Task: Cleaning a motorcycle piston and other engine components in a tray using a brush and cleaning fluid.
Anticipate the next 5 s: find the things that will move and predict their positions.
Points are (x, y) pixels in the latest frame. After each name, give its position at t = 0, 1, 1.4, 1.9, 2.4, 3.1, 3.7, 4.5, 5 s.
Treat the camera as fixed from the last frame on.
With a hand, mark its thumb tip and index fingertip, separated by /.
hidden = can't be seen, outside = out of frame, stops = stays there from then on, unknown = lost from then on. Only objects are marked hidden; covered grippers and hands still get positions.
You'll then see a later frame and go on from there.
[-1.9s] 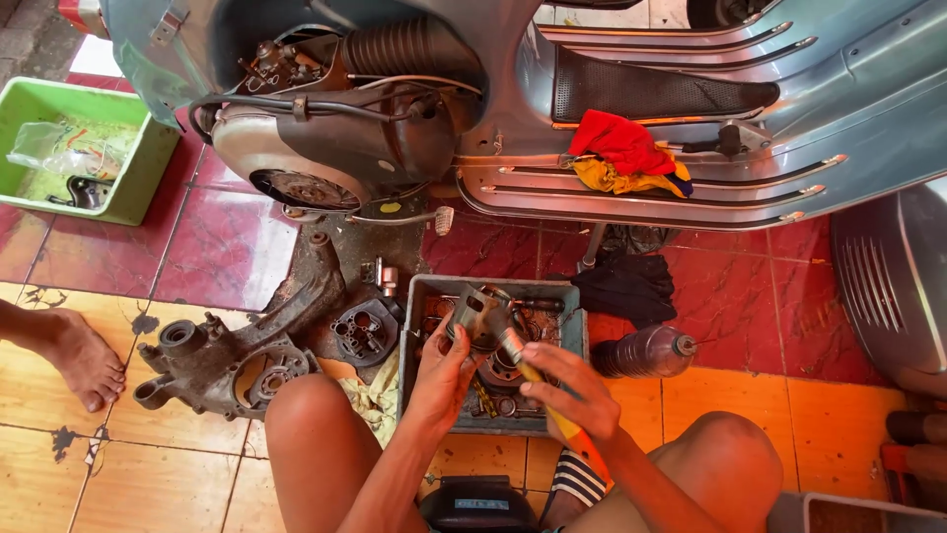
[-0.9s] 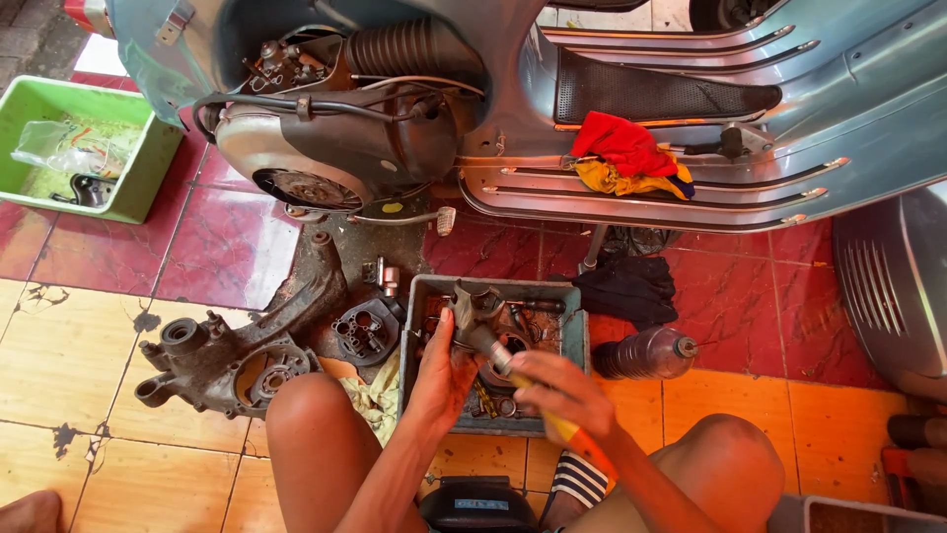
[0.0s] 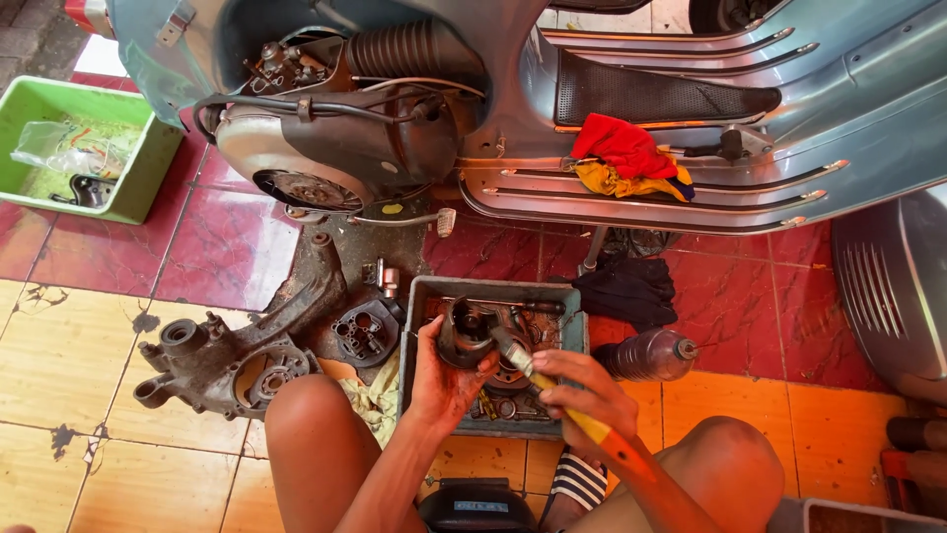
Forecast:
dark metal piston: (468, 332) (486, 347) (489, 345) (500, 337) (502, 337) (504, 348) stops
wooden paintbrush with red-tipped handle: (562, 397) (580, 364) (594, 357) (580, 358) (612, 351) (591, 378) (598, 369) (604, 350) (597, 368)
left hand: (443, 318)/(473, 315) (480, 343)/(492, 305) (486, 338)/(481, 316) (503, 350)/(483, 291) (510, 365)/(486, 297) (515, 385)/(499, 311) (517, 385)/(500, 312) (521, 389)/(508, 317) (519, 386)/(505, 319)
right hand: (544, 397)/(543, 395) (557, 361)/(547, 356) (565, 356)/(552, 354) (549, 350)/(542, 348) (593, 351)/(585, 346) (576, 383)/(563, 380) (582, 376)/(570, 371) (590, 354)/(580, 353) (582, 373)/(568, 371)

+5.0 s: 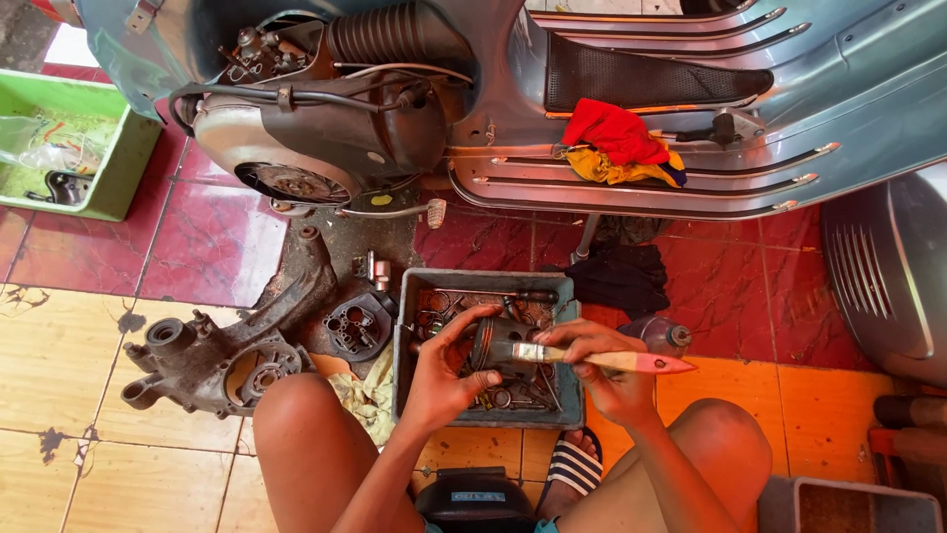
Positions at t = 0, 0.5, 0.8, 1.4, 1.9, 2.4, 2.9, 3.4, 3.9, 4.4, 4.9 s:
dark metal piston: (502, 346) (497, 343) (494, 343) (490, 337) (485, 339) (486, 335) (487, 335) (489, 338) (458, 315) (457, 314) (466, 315)
wooden paintbrush with red-tipped handle: (590, 358) (582, 359) (591, 347) (591, 359) (564, 375) (552, 382) (548, 385) (584, 359) (550, 385) (554, 367) (579, 360)
left hand: (513, 379)/(497, 312) (508, 374)/(489, 304) (504, 369)/(485, 302) (502, 364)/(476, 300) (499, 357)/(475, 297) (486, 369)/(479, 301) (489, 373)/(483, 306) (502, 360)/(473, 298) (423, 313)/(450, 302) (422, 315)/(461, 306) (428, 318)/(467, 299)
right hand: (575, 364)/(562, 362) (569, 365)/(557, 362) (576, 354)/(564, 350) (577, 365)/(564, 362) (540, 380)/(533, 373) (526, 380)/(520, 372) (525, 377)/(514, 375) (565, 358)/(557, 356) (529, 385)/(523, 379) (534, 364)/(531, 357) (550, 361)/(555, 357)

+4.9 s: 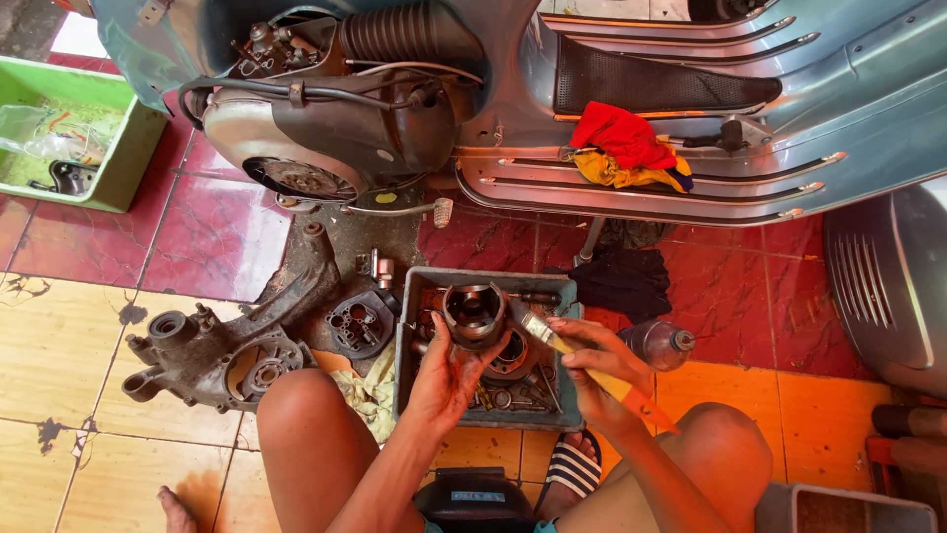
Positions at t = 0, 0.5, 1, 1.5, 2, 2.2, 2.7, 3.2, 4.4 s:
dark metal piston: (473, 314) (465, 310) (465, 308) (465, 308) (464, 314) (461, 314) (460, 313) (455, 320) (462, 315)
wooden paintbrush with red-tipped handle: (589, 364) (570, 393) (550, 401) (572, 376) (567, 373) (554, 393) (538, 410) (545, 389) (561, 385)
left hand: (436, 316)/(475, 298) (434, 324)/(472, 303) (438, 320)/(475, 301) (442, 322)/(468, 310) (460, 331)/(467, 324) (459, 328)/(461, 324) (465, 327)/(441, 319) (460, 320)/(463, 312) (449, 319)/(463, 306)
right hand: (559, 365)/(565, 361) (545, 393)/(545, 388) (528, 400)/(526, 398) (542, 375)/(543, 369) (541, 374)/(543, 366) (535, 384)/(524, 383) (515, 400)/(505, 393) (529, 384)/(520, 380) (543, 376)/(541, 374)

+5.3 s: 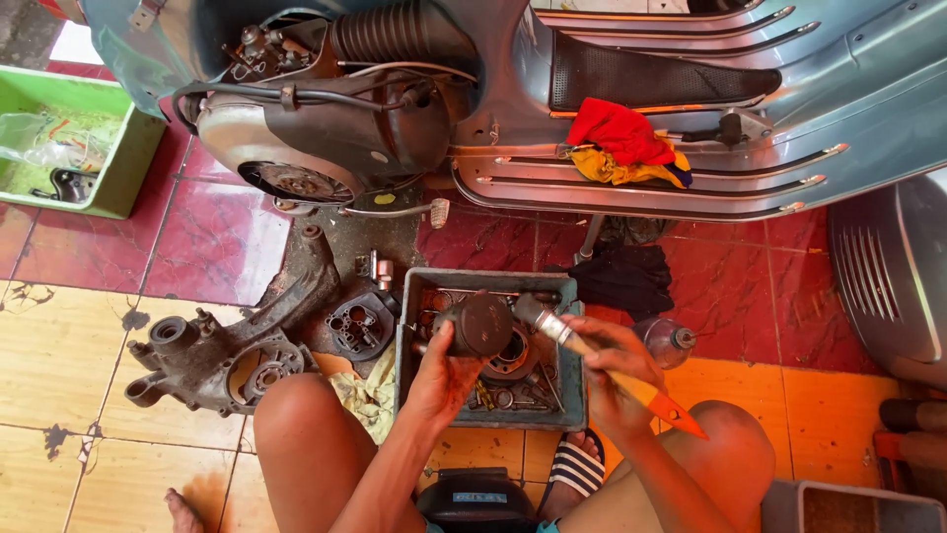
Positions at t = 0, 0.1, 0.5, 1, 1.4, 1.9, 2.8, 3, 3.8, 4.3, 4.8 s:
dark metal piston: (475, 326) (481, 334) (474, 338) (475, 339) (475, 340) (476, 345) (475, 333) (470, 325) (466, 322) (465, 321) (477, 318)
wooden paintbrush with red-tipped handle: (607, 364) (590, 384) (600, 354) (597, 349) (596, 346) (606, 345) (599, 344) (596, 343) (593, 347) (583, 345) (597, 342)
left hand: (454, 326)/(477, 306) (468, 336)/(482, 299) (470, 338)/(469, 290) (497, 356)/(479, 307) (499, 356)/(481, 313) (502, 372)/(478, 315) (504, 352)/(477, 302) (496, 345)/(472, 299) (478, 325)/(457, 286) (468, 321)/(455, 289) (471, 332)/(460, 285)
right hand: (585, 365)/(590, 359) (566, 390)/(568, 378) (581, 356)/(572, 352) (582, 351)/(573, 351) (581, 348)/(572, 346) (587, 349)/(578, 345) (581, 346)/(573, 343) (580, 351)/(570, 345) (574, 354)/(560, 348) (563, 350)/(553, 344) (582, 349)/(574, 341)

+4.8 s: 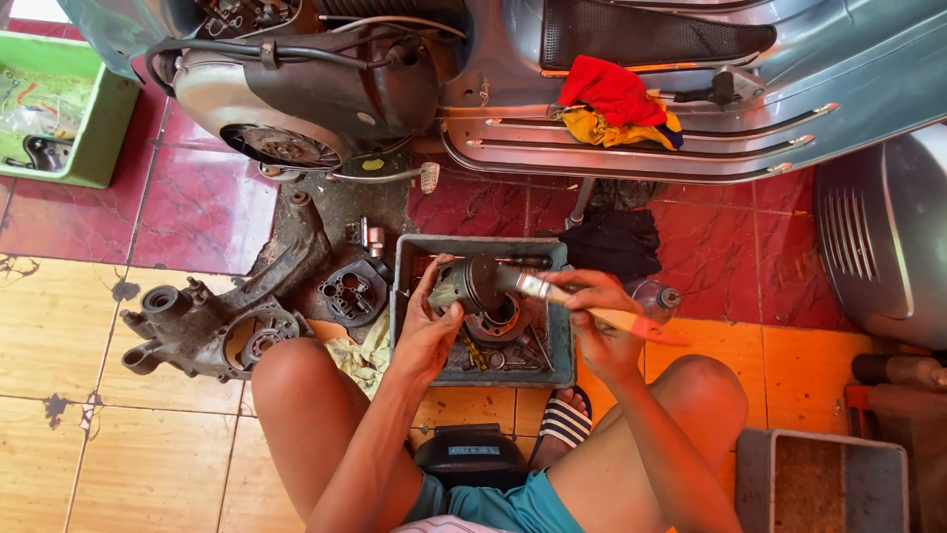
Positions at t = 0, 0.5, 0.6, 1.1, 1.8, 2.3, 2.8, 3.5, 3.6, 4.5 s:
dark metal piston: (468, 286) (472, 287) (476, 288) (488, 285) (471, 280) (471, 283) (461, 282) (465, 288) stops
wooden paintbrush with red-tipped handle: (589, 306) (578, 327) (586, 320) (613, 293) (572, 313) (570, 331) (572, 309) (571, 309) (568, 319) (572, 323)
left hand: (462, 299)/(450, 253) (443, 296)/(464, 277) (443, 297)/(466, 276) (456, 280)/(486, 257) (470, 297)/(470, 268) (481, 309)/(459, 254) (481, 309)/(447, 248) (485, 312)/(454, 248) (486, 311)/(455, 247) (495, 314)/(456, 258)
right hand: (573, 313)/(566, 306) (565, 336)/(555, 325) (574, 330)/(566, 317) (600, 301)/(598, 289) (531, 313)/(532, 307) (534, 329)/(540, 331) (543, 309)/(541, 299) (543, 305)/(537, 297) (535, 317)/(529, 309) (546, 324)/(533, 316)

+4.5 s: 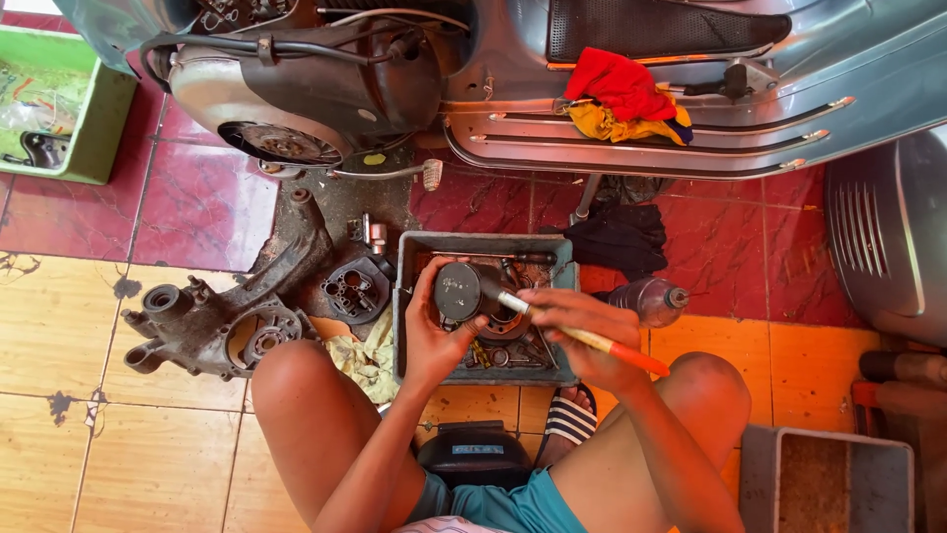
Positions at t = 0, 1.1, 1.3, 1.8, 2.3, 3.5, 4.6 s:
wooden paintbrush with red-tipped handle: (574, 329) (546, 351) (531, 363) (536, 347) (566, 320) (573, 337) (564, 342)
left hand: (496, 317)/(456, 260) (476, 309)/(473, 263) (478, 309)/(475, 266) (475, 307)/(469, 264) (486, 310)/(450, 257) (455, 312)/(467, 258) (467, 308)/(470, 260)
right hand: (548, 330)/(534, 321) (523, 336)/(509, 333) (507, 354)/(493, 351) (515, 334)/(504, 325) (535, 322)/(526, 309) (545, 336)/(531, 329) (534, 334)/(523, 331)

